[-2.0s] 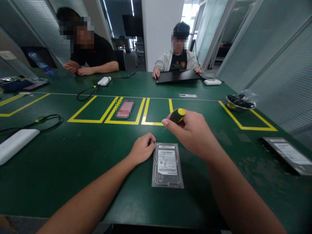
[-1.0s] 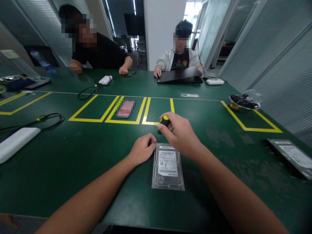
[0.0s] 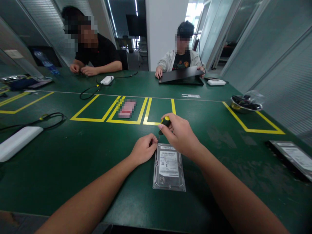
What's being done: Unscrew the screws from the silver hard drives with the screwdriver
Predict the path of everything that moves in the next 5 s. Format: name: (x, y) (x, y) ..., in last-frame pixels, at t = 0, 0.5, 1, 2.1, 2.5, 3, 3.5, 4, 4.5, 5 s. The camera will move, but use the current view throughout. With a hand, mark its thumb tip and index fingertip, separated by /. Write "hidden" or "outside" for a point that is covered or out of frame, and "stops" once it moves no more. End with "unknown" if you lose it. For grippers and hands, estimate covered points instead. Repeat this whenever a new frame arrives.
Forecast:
right hand: (160, 125)/(161, 121) (161, 125)/(161, 121) (160, 127)/(160, 120) (160, 126)/(160, 123) (162, 125)/(159, 123) (161, 125)/(161, 124) (164, 126)/(160, 123) (160, 128)/(158, 126) (162, 127)/(158, 123) (160, 130)/(157, 129)

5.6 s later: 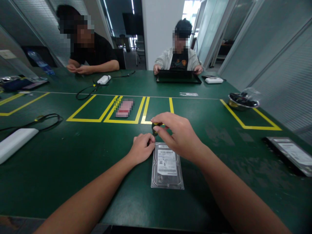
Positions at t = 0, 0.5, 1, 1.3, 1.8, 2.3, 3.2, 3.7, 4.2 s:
right hand: (157, 127)/(152, 125) (158, 126)/(153, 124) (156, 127)/(152, 123) (159, 125)/(153, 122) (157, 127)/(153, 123) (157, 127)/(152, 122) (157, 126)/(158, 123) (159, 125)/(158, 126) (160, 125)/(156, 125)

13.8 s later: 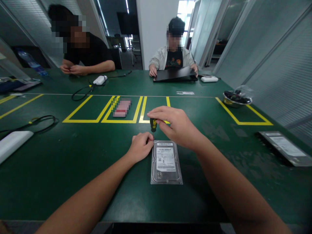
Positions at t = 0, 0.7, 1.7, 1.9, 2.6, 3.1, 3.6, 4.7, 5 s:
black and yellow screwdriver: (154, 126) (153, 127) (154, 128) (154, 128) (155, 126) (165, 119) hidden (184, 128) (187, 133)
right hand: (159, 120)/(147, 118) (150, 122)/(149, 118) (150, 122)/(153, 120) (150, 122)/(153, 119) (151, 124)/(152, 116) (159, 120)/(160, 115) (175, 119)/(173, 116) (188, 137)/(183, 137) (190, 141)/(186, 142)

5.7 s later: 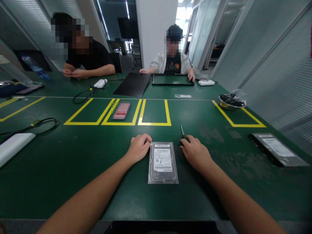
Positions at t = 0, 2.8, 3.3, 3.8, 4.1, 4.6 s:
left hand: (148, 142)/(151, 143) (145, 138)/(147, 137) (146, 139)/(147, 137) (145, 139)/(147, 137) (145, 139)/(146, 137) (143, 137)/(145, 136)

